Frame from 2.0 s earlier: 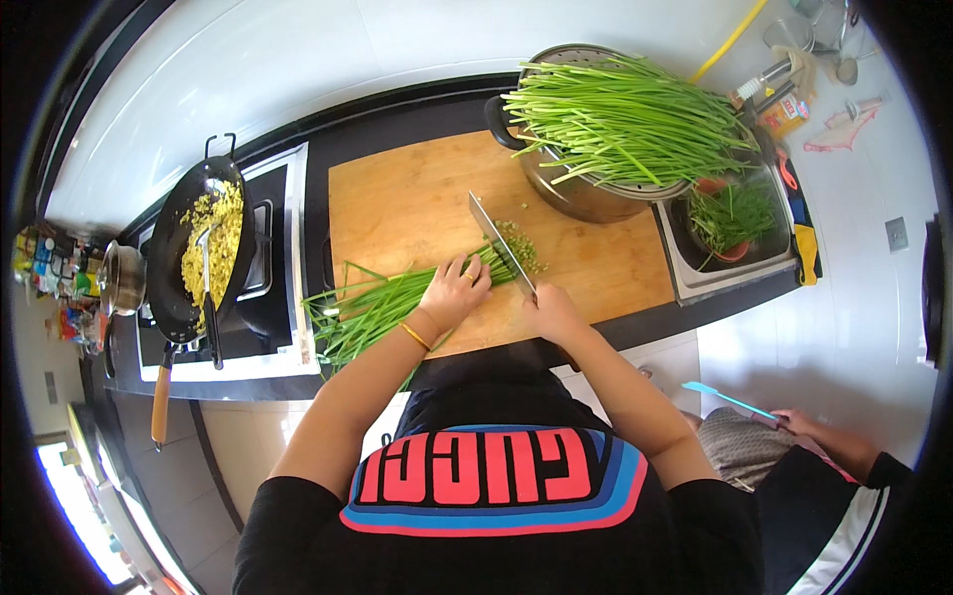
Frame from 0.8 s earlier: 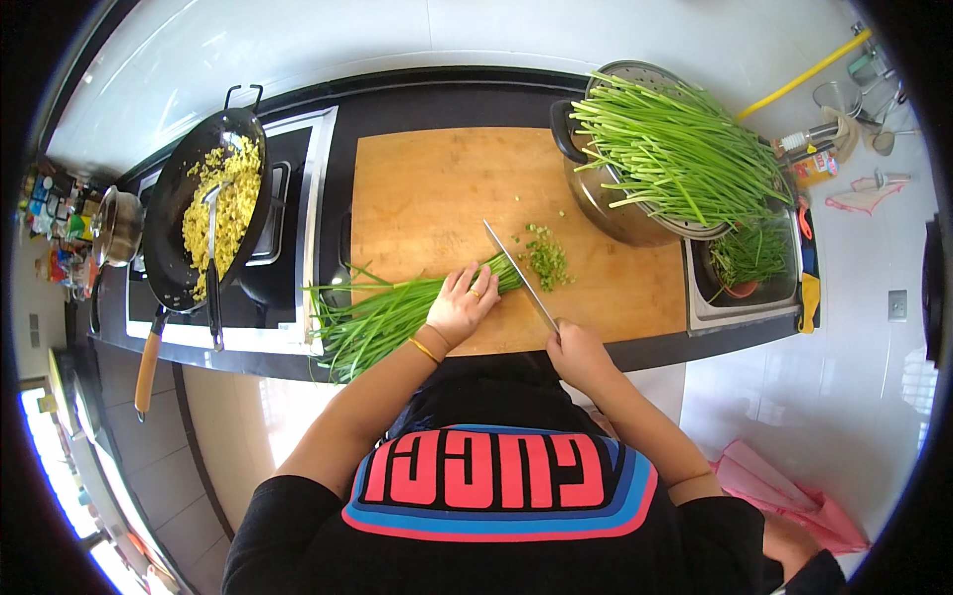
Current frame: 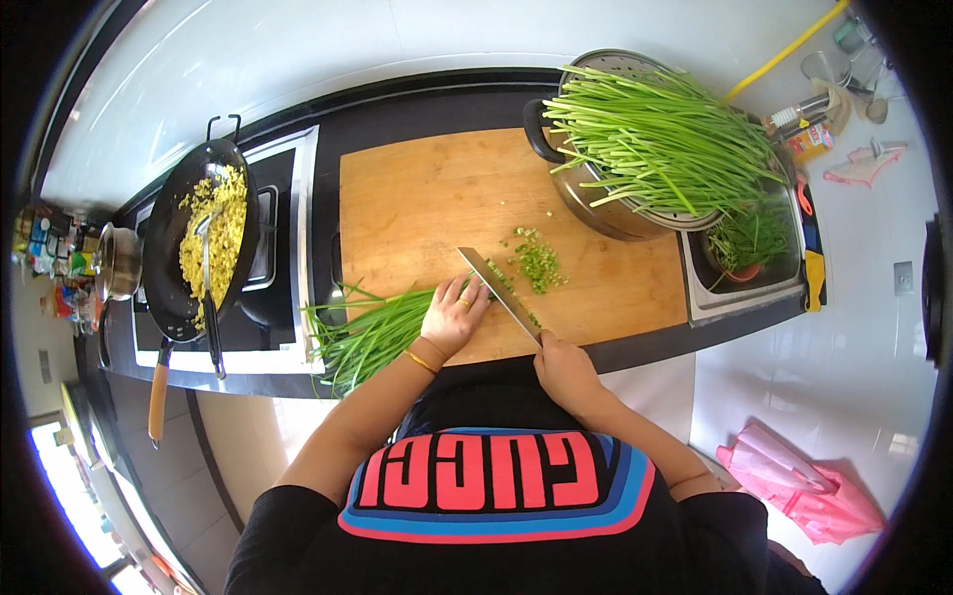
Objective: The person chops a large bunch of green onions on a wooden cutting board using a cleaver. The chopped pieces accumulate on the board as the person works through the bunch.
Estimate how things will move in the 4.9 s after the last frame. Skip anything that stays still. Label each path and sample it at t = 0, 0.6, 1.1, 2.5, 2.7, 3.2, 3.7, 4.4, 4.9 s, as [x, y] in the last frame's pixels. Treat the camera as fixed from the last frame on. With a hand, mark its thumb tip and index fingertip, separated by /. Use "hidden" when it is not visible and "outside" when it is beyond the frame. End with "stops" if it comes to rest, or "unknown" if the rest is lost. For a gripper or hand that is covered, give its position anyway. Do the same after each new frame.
steel cleaver: [500, 293] [500, 289] [499, 291] [488, 283] [485, 284] [487, 286] [480, 278] [468, 258] [496, 254]
right hand: [541, 350]/[547, 349] [538, 347]/[539, 343] [539, 352]/[541, 346] [531, 342]/[536, 346] [530, 345]/[532, 348] [530, 348]/[531, 352] [520, 340]/[525, 341] [505, 319]/[510, 322] [526, 315]/[532, 322]

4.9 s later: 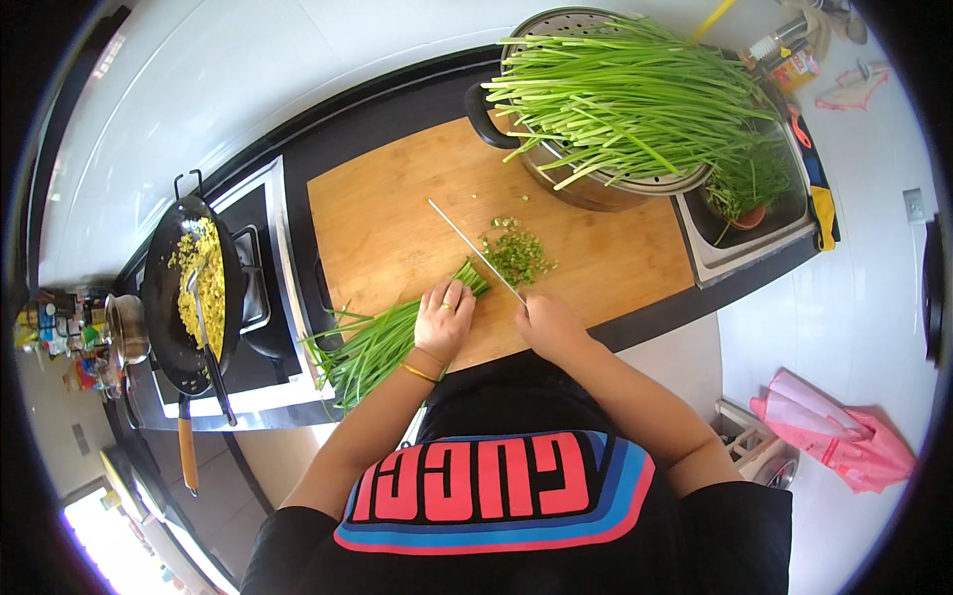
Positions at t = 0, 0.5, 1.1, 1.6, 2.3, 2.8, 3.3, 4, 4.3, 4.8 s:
steel cleaver: [476, 250] [473, 284] [462, 277] [454, 261] [467, 284] [468, 290] [472, 291] [461, 281] [440, 257] [475, 284]
right hand: [519, 308]/[527, 314] [530, 339]/[532, 341] [515, 335]/[517, 337] [498, 313]/[506, 318] [520, 342]/[526, 347] [523, 348]/[526, 348] [525, 350]/[528, 345] [513, 341]/[514, 342] [487, 314]/[495, 319] [524, 339]/[527, 339]

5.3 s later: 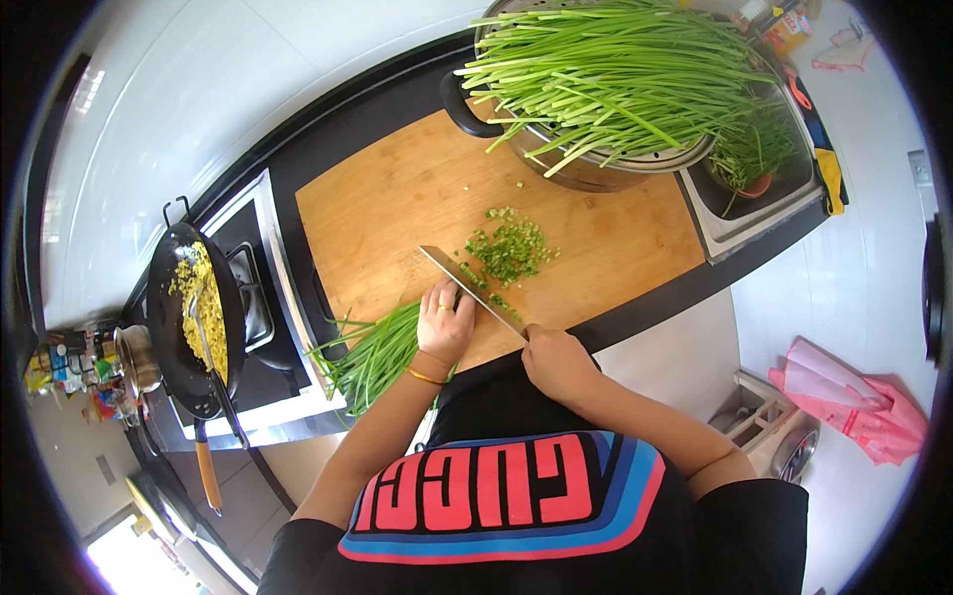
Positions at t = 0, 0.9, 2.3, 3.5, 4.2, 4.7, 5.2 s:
steel cleaver: [472, 289] [442, 258] [460, 262] [466, 292] [470, 295] [462, 287] [441, 259]
left hand: [467, 303]/[468, 295] [470, 300]/[466, 287] [463, 312]/[443, 279] [461, 321]/[456, 292] stops
right hand: [531, 346]/[534, 345] [492, 315]/[503, 321] [503, 317]/[515, 321] [522, 351]/[529, 353] [526, 356]/[531, 357] [519, 348]/[522, 349] [488, 316]/[500, 322]

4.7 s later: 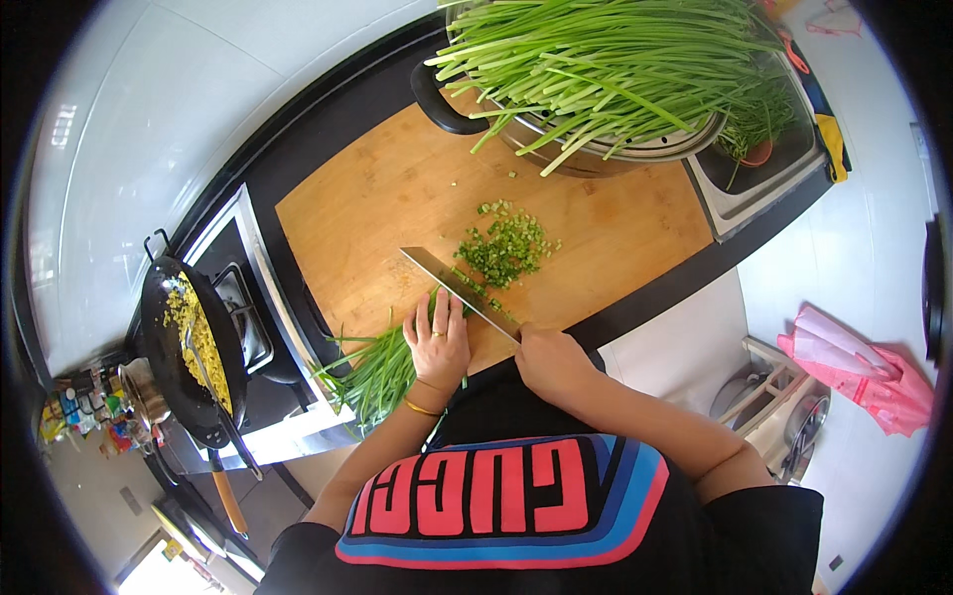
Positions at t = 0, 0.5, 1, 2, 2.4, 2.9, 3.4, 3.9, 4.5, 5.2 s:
steel cleaver: [460, 289] [435, 261] [461, 283] [470, 292] [460, 288] [450, 239] [472, 287] [463, 280] [462, 245] [478, 274]
right hand: [525, 349]/[529, 348] [490, 316]/[503, 320] [521, 337]/[527, 337] [534, 351]/[540, 352] [520, 349]/[527, 352] [493, 302]/[506, 311] [529, 346]/[539, 351] [521, 340]/[533, 343] [507, 309]/[524, 315] [531, 333]/[544, 340]

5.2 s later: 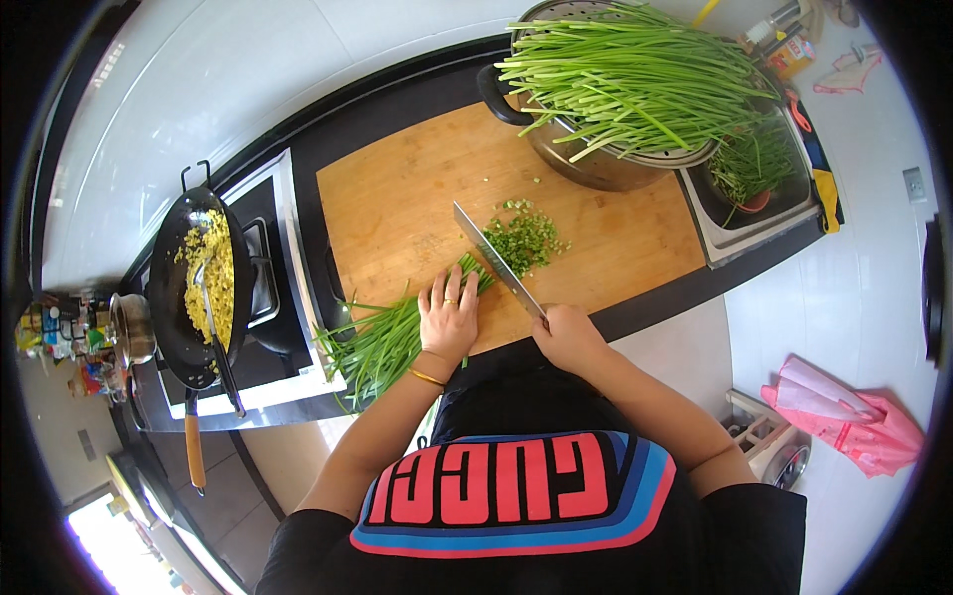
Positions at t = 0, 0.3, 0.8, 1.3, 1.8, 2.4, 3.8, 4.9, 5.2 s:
steel cleaver: [496, 259] [500, 255] [530, 232] [528, 226] [528, 219] [528, 219] [484, 281] [450, 258] [470, 236]
right hand: [535, 321]/[546, 330] [536, 320]/[547, 330] [559, 299]/[567, 292] [553, 289]/[573, 254] [518, 268]/[522, 255] [487, 265]/[493, 262] [537, 334]/[542, 326] [500, 315]/[505, 306] [506, 294]/[512, 294]

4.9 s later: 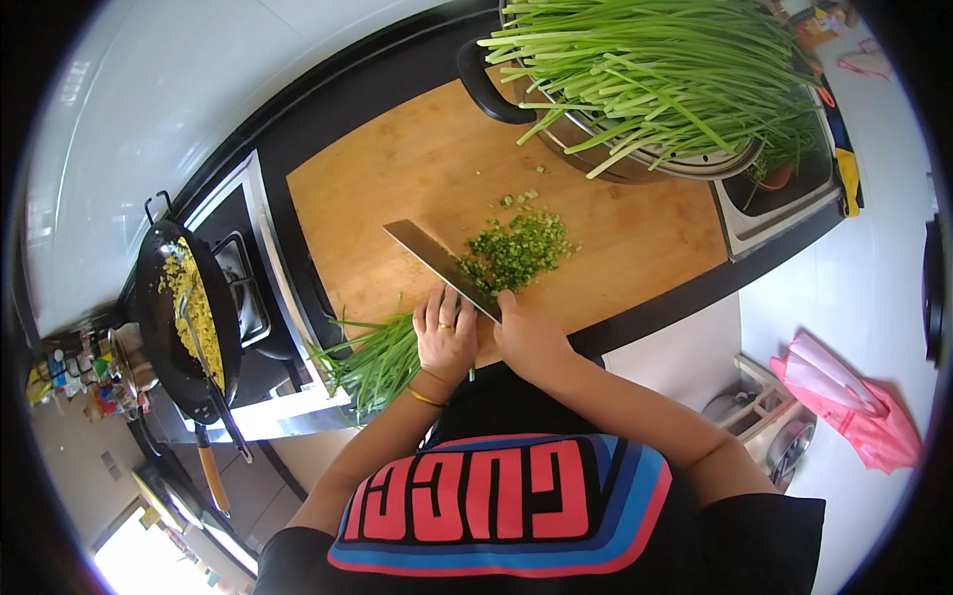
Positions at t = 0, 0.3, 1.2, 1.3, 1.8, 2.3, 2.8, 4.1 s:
steel cleaver: [442, 268] [463, 241] [470, 300] [467, 297] [433, 267] [468, 242] [477, 283] [469, 308]
right hand: [502, 324]/[508, 312] [508, 302]/[515, 299] [531, 361]/[540, 350] [527, 359]/[537, 348] [497, 324]/[504, 314] [510, 292]/[523, 291] [530, 332]/[539, 328] [533, 362]/[540, 353]

